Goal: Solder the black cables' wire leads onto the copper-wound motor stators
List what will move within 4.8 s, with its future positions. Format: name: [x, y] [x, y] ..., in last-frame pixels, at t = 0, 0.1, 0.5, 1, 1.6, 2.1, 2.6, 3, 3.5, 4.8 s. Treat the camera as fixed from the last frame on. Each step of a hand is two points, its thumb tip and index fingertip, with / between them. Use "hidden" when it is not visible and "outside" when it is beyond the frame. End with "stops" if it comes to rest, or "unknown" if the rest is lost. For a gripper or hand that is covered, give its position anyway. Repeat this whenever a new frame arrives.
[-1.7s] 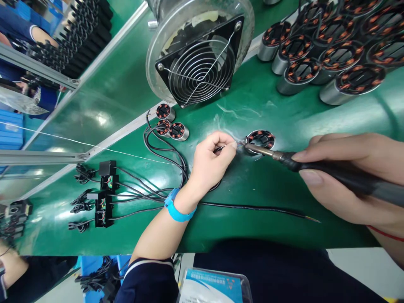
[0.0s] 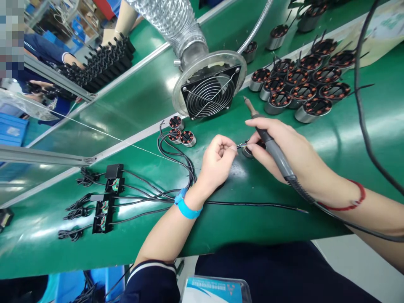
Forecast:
soldering iron: [273, 149] [271, 149] [258, 159] [281, 143] [272, 149] [269, 152] [289, 150] [311, 178] [306, 179] [269, 149]
black cable with wire leads: [163, 194] [162, 194] [162, 195] [220, 189] [222, 192] stops
thin silver solder wire: [123, 141] [122, 142] [120, 143] [125, 137] [129, 135] [128, 142] [131, 144] [134, 146] [139, 148] [135, 147]
left hand: [235, 146]/[233, 148] [236, 147]/[234, 150] [235, 149]/[235, 151] [243, 143]/[235, 149] [242, 150]/[240, 156] [235, 150]/[233, 154] stops
right hand: [249, 145]/[241, 125] [249, 144]/[239, 127] [241, 150]/[231, 136] [250, 143]/[251, 121] [246, 148]/[244, 129] [251, 149]/[238, 133] [258, 142]/[251, 123] [280, 170]/[279, 168] [274, 173]/[270, 168] [247, 151]/[241, 129]

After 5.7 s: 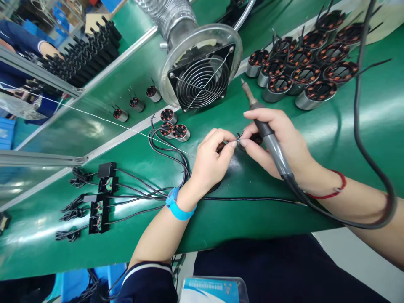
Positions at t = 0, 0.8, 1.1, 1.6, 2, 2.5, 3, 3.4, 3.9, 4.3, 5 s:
soldering iron: [268, 137] [266, 142] [273, 140] [314, 171] [310, 174] [310, 173] [310, 171] [315, 137] [267, 139] [260, 140] [263, 145]
copper-wound motor stator: [251, 140] [244, 139] [245, 138] [247, 138] [247, 138] [247, 138] [247, 138] [247, 138] [245, 138] [241, 138] [244, 144]
black cable with wire leads: [213, 189] [215, 187] [215, 187] [164, 186] [164, 186] [164, 186] [165, 185] [163, 185] [163, 186] [215, 187] [214, 189]
thin silver solder wire: [120, 125] [122, 132] [125, 132] [128, 129] [131, 131] [135, 133] [135, 133] [132, 132] [127, 130] [119, 132] [114, 139]
left hand: [234, 142]/[235, 146] [225, 141]/[229, 144] [228, 140]/[230, 145] [232, 138]/[233, 145] [231, 138]/[232, 143] [233, 136]/[233, 142] [233, 136]/[233, 142] [233, 136]/[233, 142] [229, 137]/[233, 143] [230, 137]/[229, 141] [235, 144]/[233, 147]
right hand: [242, 141]/[239, 118] [243, 142]/[235, 122] [249, 138]/[239, 116] [275, 163]/[274, 154] [273, 165]/[274, 160] [273, 165]/[271, 160] [271, 165]/[270, 154] [266, 136]/[255, 128] [245, 142]/[240, 124] [243, 140]/[233, 126] [239, 144]/[230, 131]

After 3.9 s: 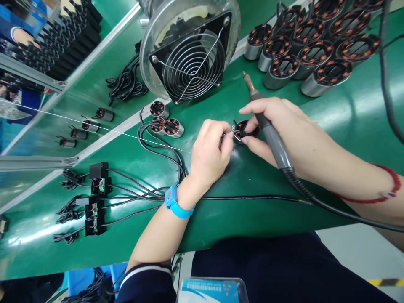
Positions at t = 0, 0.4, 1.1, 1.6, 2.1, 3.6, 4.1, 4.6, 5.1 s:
soldering iron: [270, 132] [261, 134] [265, 140] [266, 138] [279, 130] [279, 131] [260, 143] [267, 146] [256, 153]
copper-wound motor stator: [244, 132] [240, 133] [243, 140] [247, 138] [255, 153] stops
black cable with wire leads: [154, 189] [212, 186] stops
thin silver solder wire: [107, 129] [100, 131] [94, 140] [95, 139] [98, 138] [92, 132] [92, 135] [87, 137] [93, 136]
left hand: [226, 131]/[230, 138] [227, 131]/[226, 136] [233, 139]/[230, 143] [234, 138]/[230, 143] [232, 136]/[228, 142] [248, 136]/[229, 144] [236, 134]/[225, 143] [233, 139]/[230, 143] [237, 139]/[230, 144]
right hand: [243, 137]/[238, 116] [241, 134]/[230, 119] [237, 140]/[227, 124] [241, 142]/[235, 122] [241, 131]/[240, 110] [241, 134]/[237, 108] [247, 137]/[233, 122] [249, 138]/[236, 127] [246, 139]/[223, 136]

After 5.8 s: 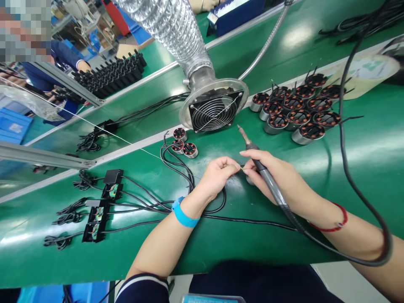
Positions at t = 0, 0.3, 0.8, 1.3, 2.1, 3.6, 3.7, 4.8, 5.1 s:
soldering iron: [266, 175] [266, 173] [266, 173] [265, 172] [269, 172] [264, 178] [261, 176] [329, 138] [304, 159]
copper-wound motor stator: [251, 178] hidden hidden hidden [256, 171] [161, 142] stops
copper-wound motor stator: [308, 134] [308, 134] [308, 134] [308, 134] [308, 134] [308, 134] [308, 134] [313, 131] [287, 150]
black cable with wire leads: [220, 207] [220, 206] [224, 207] [223, 210] [223, 212] [184, 195] stops
thin silver solder wire: [133, 144] [127, 144] [125, 141] [121, 140] [106, 129] [126, 148] [121, 124] [115, 125] [116, 133]
left hand: [240, 167]/[237, 168] [240, 167]/[237, 169] [242, 167]/[236, 169] [241, 167]/[235, 169] [240, 164]/[234, 168] [235, 158]/[228, 164] [241, 164]/[232, 167] [230, 169]/[233, 173] [232, 167]/[233, 169]
right hand: [247, 167]/[237, 155] [249, 168]/[239, 153] [250, 165]/[243, 151] [250, 165]/[243, 151] [247, 167]/[244, 151] [244, 170]/[235, 159] [244, 170]/[234, 157] [322, 136]/[309, 132] [287, 151]/[283, 145]

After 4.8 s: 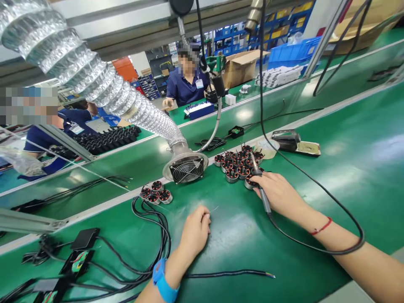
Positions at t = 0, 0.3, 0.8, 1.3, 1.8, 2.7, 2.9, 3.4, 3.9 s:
soldering iron: [261, 187] [251, 203] [233, 223] [232, 225] [230, 219] [245, 209] [252, 208] [257, 211] [247, 217]
copper-wound motor stator: [251, 182] [240, 197] [219, 217] [220, 220] [219, 216] [221, 211] stops
black cable with wire leads: [199, 275] [199, 275] [199, 275] [199, 275] [199, 275] [173, 279] [131, 295] [222, 231] [215, 252]
thin silver solder wire: [110, 182] [108, 188] [114, 188] [118, 196] [114, 196] [117, 198] [118, 206] [124, 202] [120, 204]
left hand: [205, 216]/[208, 220] [207, 214]/[207, 216] [210, 217]/[209, 223] [217, 215]/[207, 225] [213, 213]/[211, 220] [242, 280]/[238, 277] [222, 232]/[218, 231] [226, 231]/[219, 235] [223, 216]/[222, 234]
right hand: [256, 185]/[250, 183] [240, 197]/[237, 193] [221, 226]/[214, 212] [219, 225]/[215, 212] [217, 222]/[215, 208] [231, 209]/[225, 193] [234, 203]/[232, 193] [228, 210]/[230, 191] [225, 217]/[224, 200]

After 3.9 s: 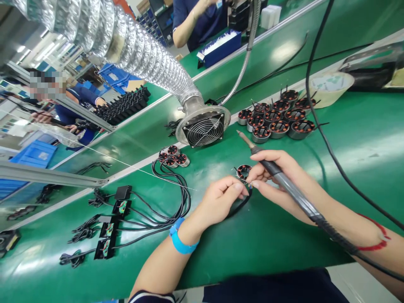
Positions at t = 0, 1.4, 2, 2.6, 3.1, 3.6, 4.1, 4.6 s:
soldering iron: [284, 181] [289, 194] [286, 193] [287, 192] [285, 191] [278, 188] [262, 175] [251, 171]
black cable with wire leads: [236, 210] [210, 221] stops
thin silver solder wire: [136, 168] [133, 165] [140, 162] [143, 160] [145, 161] [145, 162] [141, 161] [133, 159]
left hand: [249, 180]/[245, 196] [229, 174]/[229, 177] [228, 172]/[229, 175] [228, 173]/[230, 176] [228, 172]/[230, 175] [229, 172]/[230, 175] [229, 172]/[230, 176] [228, 168]/[227, 173]
right hand: [251, 180]/[251, 161] [264, 184]/[260, 183] [260, 183]/[260, 182] [263, 183]/[263, 183] [263, 183]/[261, 180] [253, 181]/[249, 172] [244, 168]/[233, 157] [238, 166]/[231, 154]

